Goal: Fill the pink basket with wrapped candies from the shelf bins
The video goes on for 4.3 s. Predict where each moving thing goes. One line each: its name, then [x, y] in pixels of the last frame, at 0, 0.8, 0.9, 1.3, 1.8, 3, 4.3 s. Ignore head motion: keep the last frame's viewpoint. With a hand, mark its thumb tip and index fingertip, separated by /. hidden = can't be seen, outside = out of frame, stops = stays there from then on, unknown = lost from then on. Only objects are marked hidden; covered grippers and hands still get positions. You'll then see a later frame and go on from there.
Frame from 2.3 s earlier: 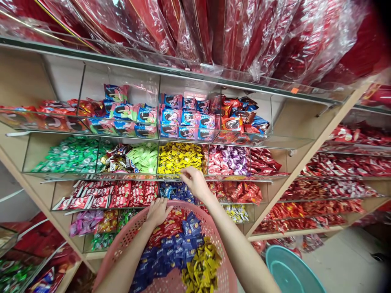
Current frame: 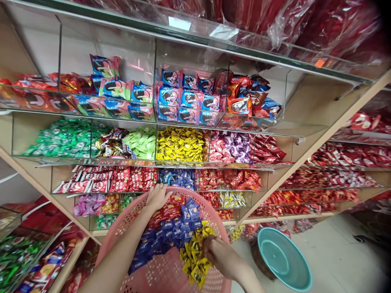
pink perforated plastic basket: [164, 246] [166, 244] [166, 244] [166, 240] [166, 242] [164, 249] [165, 234]
handful of yellow wrapped candies: hidden hidden hidden [174, 153] [175, 154] [196, 258] hidden
right hand: [210, 251]/[205, 256] [189, 190]/[188, 191] [183, 170]/[182, 170] [169, 154]/[173, 154] [170, 156]/[174, 157] [201, 272]/[199, 264] [176, 144]/[181, 140]

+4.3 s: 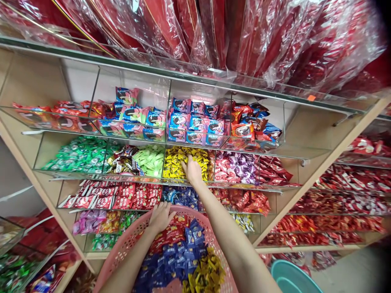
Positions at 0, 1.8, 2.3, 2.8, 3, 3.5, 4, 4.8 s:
pink perforated plastic basket: [168, 260] [166, 279] [167, 272] [166, 271] [169, 268] [170, 268] [169, 275] [166, 279]
handful of yellow wrapped candies: [188, 160] outside hidden hidden hidden hidden hidden hidden
handful of yellow wrapped candies: hidden hidden hidden hidden [180, 170] [176, 173] [187, 170] [202, 292]
right hand: [183, 163]/[187, 158] outside outside [175, 210]/[174, 212] [175, 172]/[178, 173] [169, 175]/[177, 175] [181, 171]/[186, 175] outside

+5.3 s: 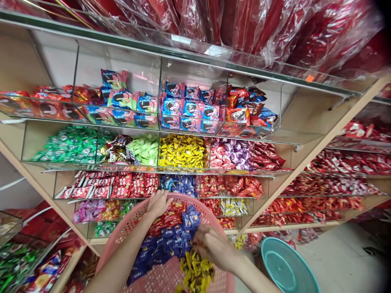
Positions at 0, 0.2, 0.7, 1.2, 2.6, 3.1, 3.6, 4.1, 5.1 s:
handful of yellow wrapped candies: hidden hidden hidden hidden [187, 157] [187, 158] [197, 167] [201, 251] hidden

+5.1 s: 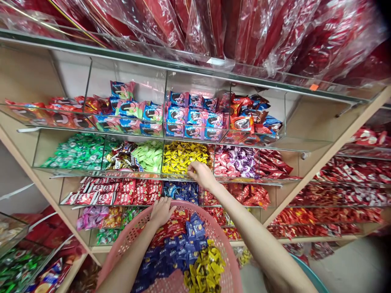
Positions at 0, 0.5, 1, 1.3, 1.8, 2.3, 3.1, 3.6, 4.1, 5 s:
pink perforated plastic basket: [169, 257] [170, 254] [169, 256] [168, 259] [169, 267] [170, 266] [169, 258] [168, 259] [168, 259] [167, 268]
handful of yellow wrapped candies: hidden [184, 165] [184, 165] [188, 163] [185, 221] [211, 249] hidden hidden hidden hidden
handful of yellow wrapped candies: hidden hidden hidden hidden hidden hidden [191, 165] [189, 167] [193, 167] [221, 258]
right hand: [189, 173]/[188, 173] [185, 169]/[182, 168] [185, 166]/[183, 169] [187, 165]/[186, 166] [191, 219]/[189, 222] [223, 275]/[217, 276] [190, 169]/[189, 168] [188, 171]/[188, 168] [194, 167]/[193, 170] [233, 263]/[229, 271]

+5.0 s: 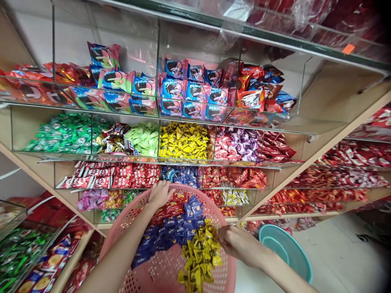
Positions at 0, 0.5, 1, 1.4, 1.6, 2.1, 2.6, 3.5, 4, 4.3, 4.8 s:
pink perforated plastic basket: [167, 244] [166, 243] [167, 239] [167, 235] [167, 233] [168, 233] [168, 235] [167, 242] [167, 236] stops
handful of yellow wrapped candies: hidden hidden hidden hidden [188, 148] [189, 147] [193, 148] [220, 226] hidden hidden hidden
right hand: [229, 240]/[225, 247] [232, 250]/[224, 252] [220, 246]/[217, 240] [191, 157]/[191, 156] [187, 150]/[187, 147] [188, 148]/[186, 146] [192, 147]/[191, 148] [223, 231]/[223, 233] [210, 196]/[209, 199] [194, 147]/[194, 138] [193, 145]/[190, 131]

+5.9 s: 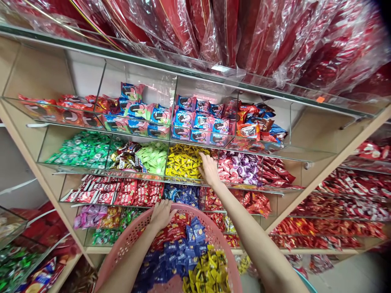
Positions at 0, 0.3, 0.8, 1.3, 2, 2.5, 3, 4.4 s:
pink perforated plastic basket: [169, 259] [168, 262] [167, 272] [167, 268] [168, 259] [170, 261] [169, 272] [169, 263]
yellow wrapped candy: hidden hidden hidden hidden [204, 164] [206, 165] [201, 216] hidden
right hand: [202, 166]/[199, 152] [205, 168]/[204, 152] [223, 252]/[210, 225] [216, 232]/[209, 211] [205, 165]/[203, 165] [206, 166]/[205, 167] [206, 218]/[204, 214] [195, 169]/[195, 166]

